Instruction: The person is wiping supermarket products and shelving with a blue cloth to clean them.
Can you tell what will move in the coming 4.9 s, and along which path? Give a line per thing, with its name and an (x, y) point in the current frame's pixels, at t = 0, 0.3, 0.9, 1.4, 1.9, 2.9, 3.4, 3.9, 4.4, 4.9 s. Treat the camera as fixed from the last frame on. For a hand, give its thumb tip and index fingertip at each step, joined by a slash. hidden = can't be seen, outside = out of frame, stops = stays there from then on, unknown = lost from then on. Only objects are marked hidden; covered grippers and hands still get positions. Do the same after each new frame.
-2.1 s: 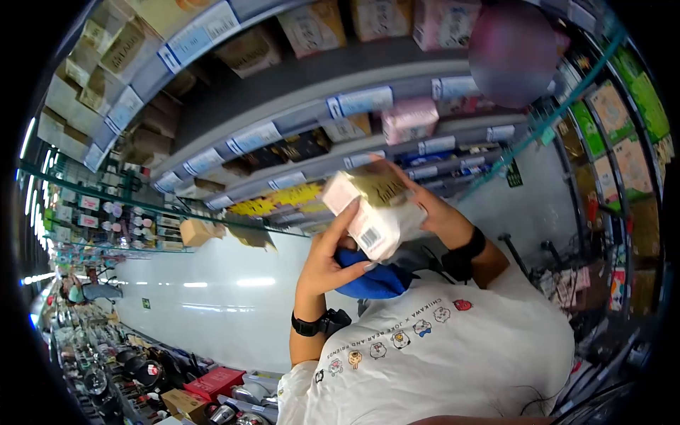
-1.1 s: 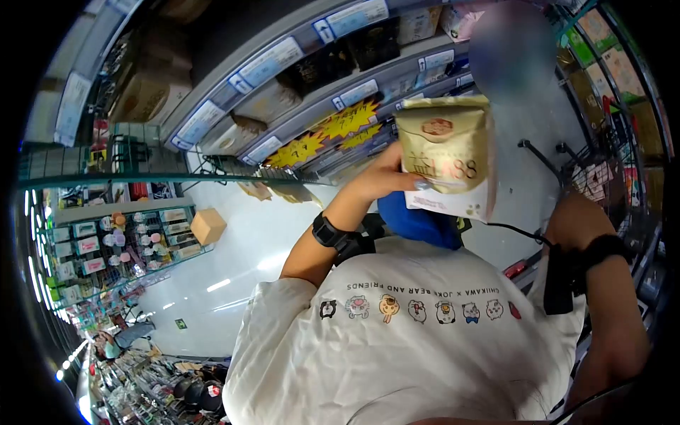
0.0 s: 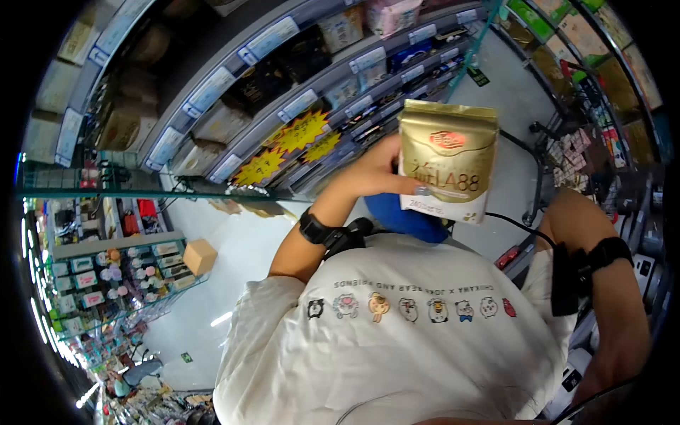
gold LA88 sanitary pad pack: (447, 160) (443, 157) (436, 148) (436, 143) (430, 140) (409, 121) (396, 110) (396, 108) (404, 76) (385, 78)
blue cleaning cloth: (405, 218) (401, 213) (396, 205) (395, 198) (395, 193) (395, 191) (395, 191) (391, 183) (352, 134) (347, 132)
left hand: (420, 191)/(436, 140) (416, 187)/(432, 138) (411, 176)/(427, 130) (411, 171)/(427, 126) (408, 168)/(421, 118) unknown

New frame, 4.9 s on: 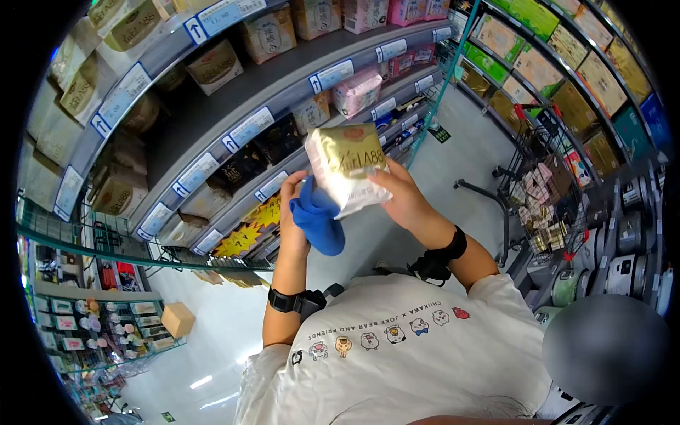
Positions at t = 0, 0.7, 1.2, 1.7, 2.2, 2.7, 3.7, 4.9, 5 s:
gold LA88 sanitary pad pack: (348, 167) (345, 167) (321, 127) (228, 65) (222, 72) (226, 74) (226, 74) hidden hidden
blue cleaning cloth: (318, 218) (340, 254) (305, 226) (232, 147) (240, 136) (283, 158) (535, 242) (566, 161) (569, 162)
left hand: (304, 184)/(306, 171) (321, 229)/(324, 173) (287, 207)/(282, 163) (217, 123)/(199, 89) (225, 113)/(202, 89) (245, 149)/(241, 133) (541, 231)/(549, 228) (570, 157)/(572, 158) (572, 159)/(575, 160)
right hand: (373, 174)/(358, 159) (377, 160)/(349, 157) (336, 161)/(334, 113) (245, 83)/(252, 40) (241, 89)/(252, 41) (489, 238)/(502, 213) (627, 346)/(632, 333) (648, 180)/(638, 173) (648, 184)/(638, 178)

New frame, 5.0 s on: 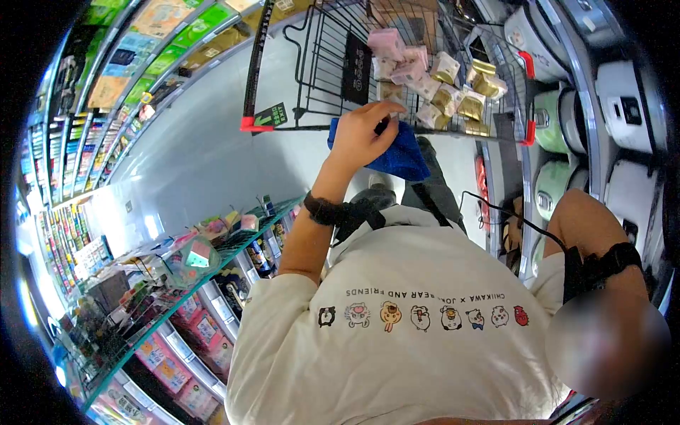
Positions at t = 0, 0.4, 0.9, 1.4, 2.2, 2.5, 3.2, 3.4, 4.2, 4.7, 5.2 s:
blue cleaning cloth: (394, 152) (453, 79) (485, 19) (385, 103) (387, 123) (388, 118) (460, 121) (439, 131) (397, 290) (449, 348) outside
white pad pack with gold sides: hidden hidden hidden (405, 88) (392, 102) (394, 95) (459, 84) (467, 144) (423, 326) (471, 350) outside
left hand: (395, 121)/(400, 110) (437, 49)/(442, 35) outside (378, 83)/(384, 91) (388, 105)/(378, 108) (388, 106)/(384, 102) (448, 95)/(451, 85) (402, 115)/(408, 113) (386, 303)/(393, 284) (469, 354)/(460, 343) outside/(374, 419)

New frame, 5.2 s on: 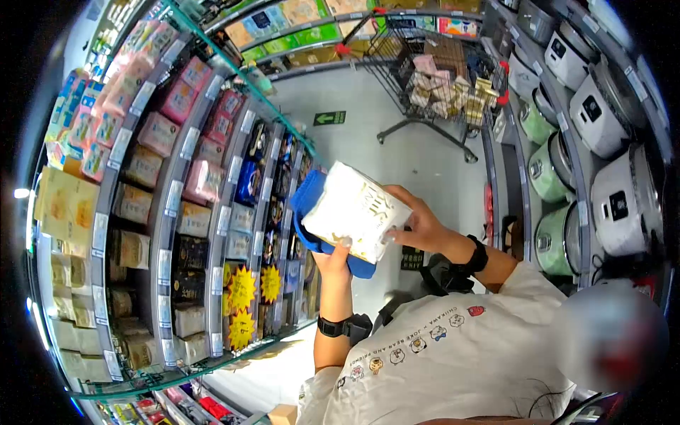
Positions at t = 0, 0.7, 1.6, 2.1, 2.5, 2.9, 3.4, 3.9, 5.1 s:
blue cleaning cloth: (317, 212) (279, 273) (365, 254) (362, 275) (361, 263) (331, 298) (284, 358) (268, 361) (216, 337)
white pad pack with gold sides: (356, 212) (307, 267) (348, 221) (360, 220) (344, 212) (320, 251) (265, 315) (253, 320) (195, 325)
left hand: (344, 237)/(319, 211) (290, 275)/(281, 257) (317, 224)/(341, 208) (325, 231)/(346, 214) (337, 242)/(338, 220) (328, 279)/(308, 268) (278, 342)/(258, 328) (261, 348)/(243, 336) (209, 331)/(193, 334)
right hand: (385, 239)/(377, 189) (324, 288)/(312, 272) (374, 223)/(351, 196) (379, 211)/(358, 174) (370, 202)/(355, 187) (324, 245)/(316, 233) (266, 315)/(259, 300) (253, 321)/(250, 307) (188, 320)/(181, 308)

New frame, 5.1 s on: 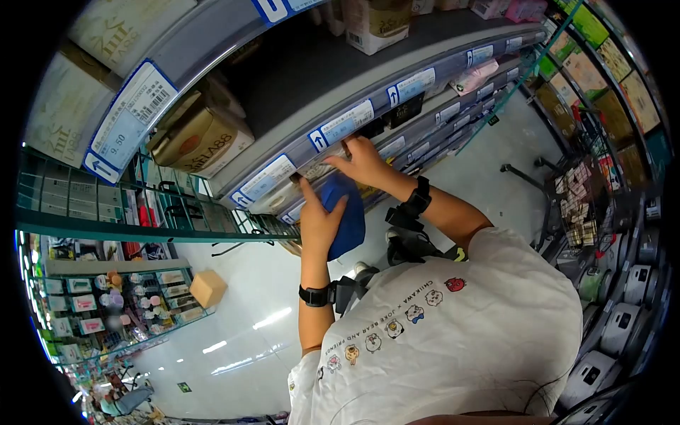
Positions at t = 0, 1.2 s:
blue cleaning cloth: (344, 215) (369, 260)
left hand: (344, 200)/(301, 178) (362, 243)/(352, 231)
right hand: (327, 161)/(332, 138) (379, 231)/(385, 212)

